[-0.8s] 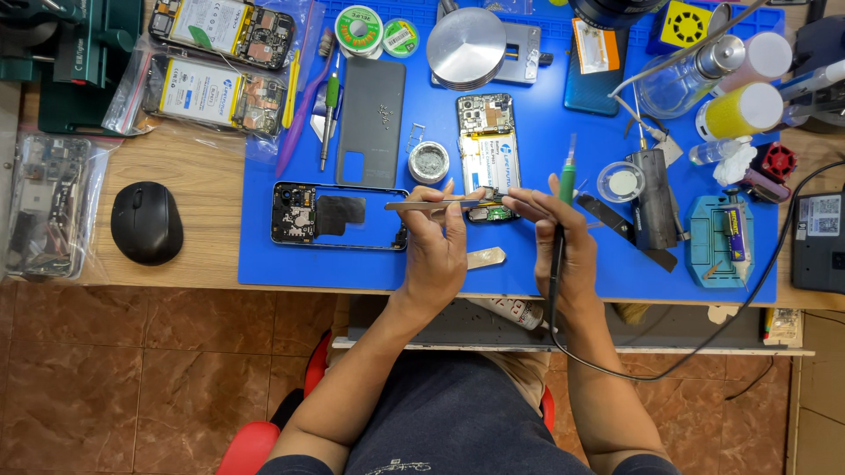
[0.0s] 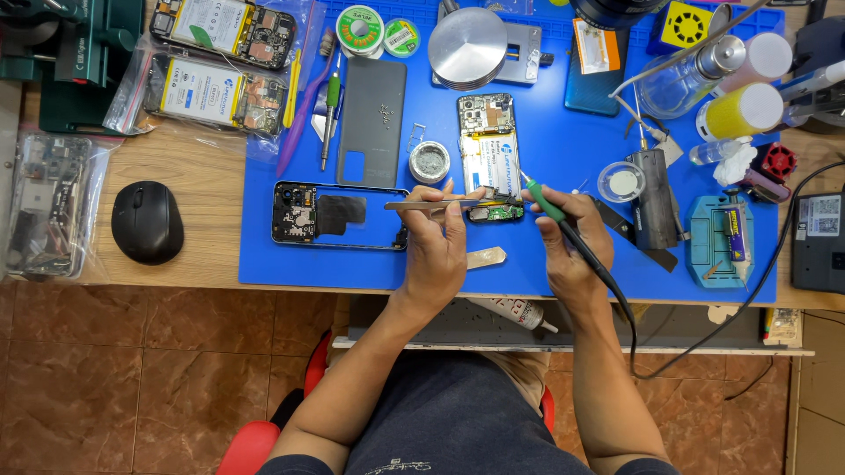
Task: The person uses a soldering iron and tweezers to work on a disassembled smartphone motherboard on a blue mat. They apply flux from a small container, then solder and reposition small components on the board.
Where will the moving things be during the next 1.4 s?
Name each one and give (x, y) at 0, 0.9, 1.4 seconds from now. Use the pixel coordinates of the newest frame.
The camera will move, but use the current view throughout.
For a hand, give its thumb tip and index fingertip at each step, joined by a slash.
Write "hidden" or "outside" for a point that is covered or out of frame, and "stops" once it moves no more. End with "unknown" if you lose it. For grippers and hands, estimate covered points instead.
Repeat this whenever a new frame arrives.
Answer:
right hand: (543, 219)/(546, 190) (564, 211)/(554, 207) (557, 211)/(549, 208)

